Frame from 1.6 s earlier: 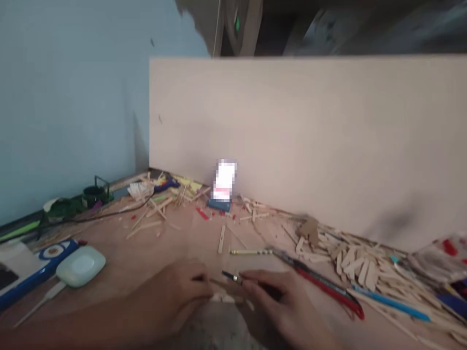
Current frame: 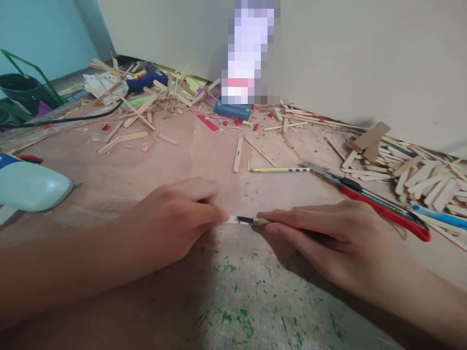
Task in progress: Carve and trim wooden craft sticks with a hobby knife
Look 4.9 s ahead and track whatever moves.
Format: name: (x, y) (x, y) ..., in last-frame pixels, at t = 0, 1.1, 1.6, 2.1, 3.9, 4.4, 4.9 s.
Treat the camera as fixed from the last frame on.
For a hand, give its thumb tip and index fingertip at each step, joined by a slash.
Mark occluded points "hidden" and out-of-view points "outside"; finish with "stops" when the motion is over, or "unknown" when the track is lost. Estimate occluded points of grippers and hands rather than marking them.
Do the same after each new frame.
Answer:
hobby knife with dark handle: (283, 227) (289, 217) (291, 229) (306, 225) (277, 224) (283, 220) (278, 223)
notched wooden craft stick: (239, 221) (238, 218) (242, 232) (236, 221) (244, 218) stops
left hand: (206, 209)/(213, 234) (218, 205)/(222, 221) (215, 203)/(221, 224) (214, 204)/(219, 222) (215, 203)/(222, 220) (211, 201)/(221, 223) (211, 202)/(221, 223)
right hand: (264, 222)/(253, 229) (265, 213)/(255, 217) (263, 225)/(256, 244) (280, 219)/(270, 236) (268, 237)/(253, 220) (264, 221)/(249, 220) (273, 220)/(249, 214)

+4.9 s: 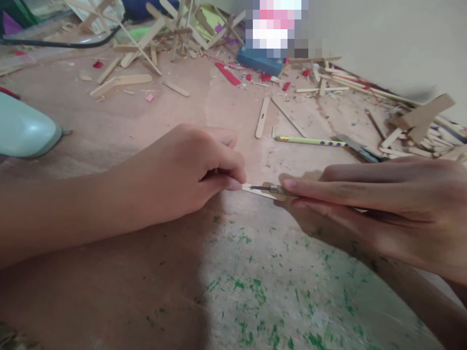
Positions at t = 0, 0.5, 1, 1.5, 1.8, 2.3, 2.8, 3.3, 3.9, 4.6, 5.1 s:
notched wooden craft stick: (261, 192) (260, 192) (260, 192) (258, 191) (257, 191) (258, 191) (256, 191) stops
right hand: (303, 196)/(275, 186) (283, 196)/(273, 206) (289, 202)/(268, 192) (284, 199)/(293, 232) (283, 196)/(290, 224) (285, 197)/(274, 206) (283, 199)/(284, 222) (282, 199)/(289, 230) (281, 205)/(285, 233) (276, 195)/(290, 227) (277, 198)/(281, 220)

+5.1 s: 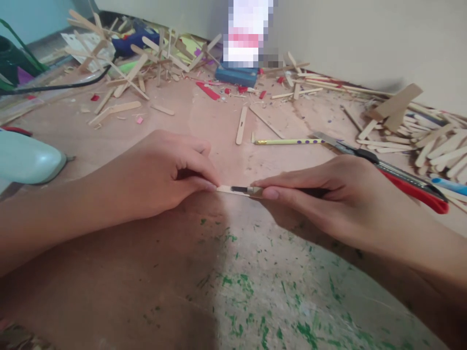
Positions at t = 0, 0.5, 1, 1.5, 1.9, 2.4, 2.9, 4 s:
hobby knife with dark handle: (281, 193) (281, 195) (280, 195) (279, 195) (291, 188) (286, 192) (300, 177) (290, 205)
notched wooden craft stick: (236, 192) (237, 192) (237, 192) (236, 192) (239, 192) (234, 189) (241, 191) (242, 200)
left hand: (208, 175)/(219, 194) (207, 172)/(220, 192) (207, 172)/(220, 193) (205, 173)/(218, 192) (208, 176)/(218, 196) (211, 180)/(215, 199) (211, 176)/(212, 199) (211, 183)/(217, 206)
right hand: (252, 197)/(266, 217) (255, 193)/(283, 225) (253, 192)/(262, 220) (254, 196)/(254, 212) (265, 191)/(269, 209) (256, 192)/(264, 213) (269, 169)/(263, 182) (269, 214)/(254, 205)

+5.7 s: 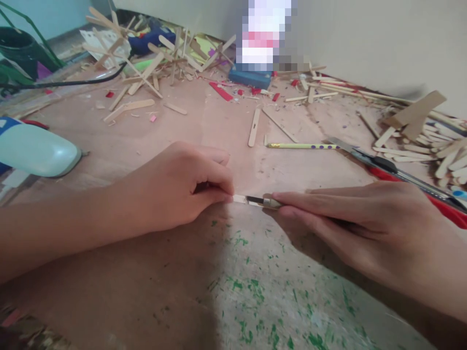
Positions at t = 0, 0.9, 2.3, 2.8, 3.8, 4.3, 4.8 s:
right hand: (282, 208)/(267, 203) (280, 218)/(266, 206) unknown

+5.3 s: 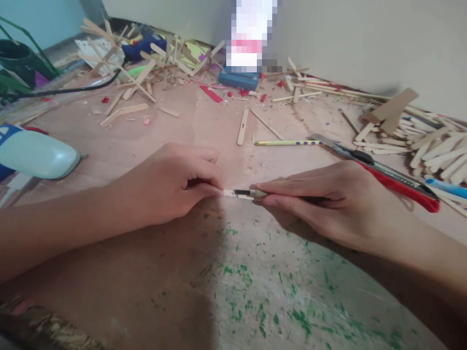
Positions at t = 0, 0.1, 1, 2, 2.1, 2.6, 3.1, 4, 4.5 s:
hobby knife with dark handle: (282, 196) (282, 197) (284, 198) (269, 207) (269, 204) (280, 202) (275, 197) (264, 196) (277, 196)
left hand: (214, 179)/(217, 201) (214, 179)/(217, 201) (215, 181)/(219, 200) (216, 180)/(214, 198) (218, 184)/(214, 203) (234, 208)/(240, 165) (234, 218)/(243, 170) stops
right hand: (255, 200)/(254, 211) (255, 201)/(258, 215) (261, 195)/(269, 224) (258, 202)/(256, 208) (262, 197)/(255, 204) (265, 195)/(252, 210) (256, 192)/(260, 225) (247, 197)/(250, 214) (253, 194)/(258, 222)

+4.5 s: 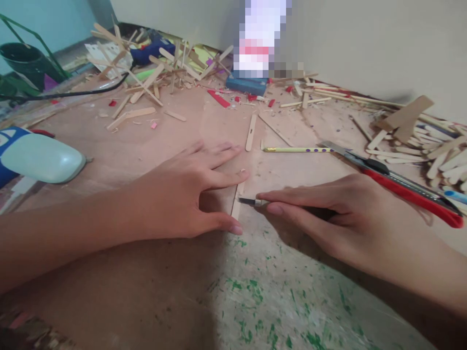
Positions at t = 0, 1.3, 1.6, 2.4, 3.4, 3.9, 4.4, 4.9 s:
hobby knife with dark handle: (287, 207) hidden (298, 215) (296, 214) (300, 210) (301, 209) (305, 207) (298, 207)
notched wooden craft stick: (238, 199) (250, 208) (249, 209) (249, 209) (246, 203) (251, 201) stops
left hand: (242, 229)/(250, 178) (227, 182)/(228, 206) (221, 183)/(234, 205) (217, 183)/(233, 206) (244, 235)/(249, 265) (210, 175)/(227, 200) (208, 175)/(222, 203) (208, 175)/(222, 202)

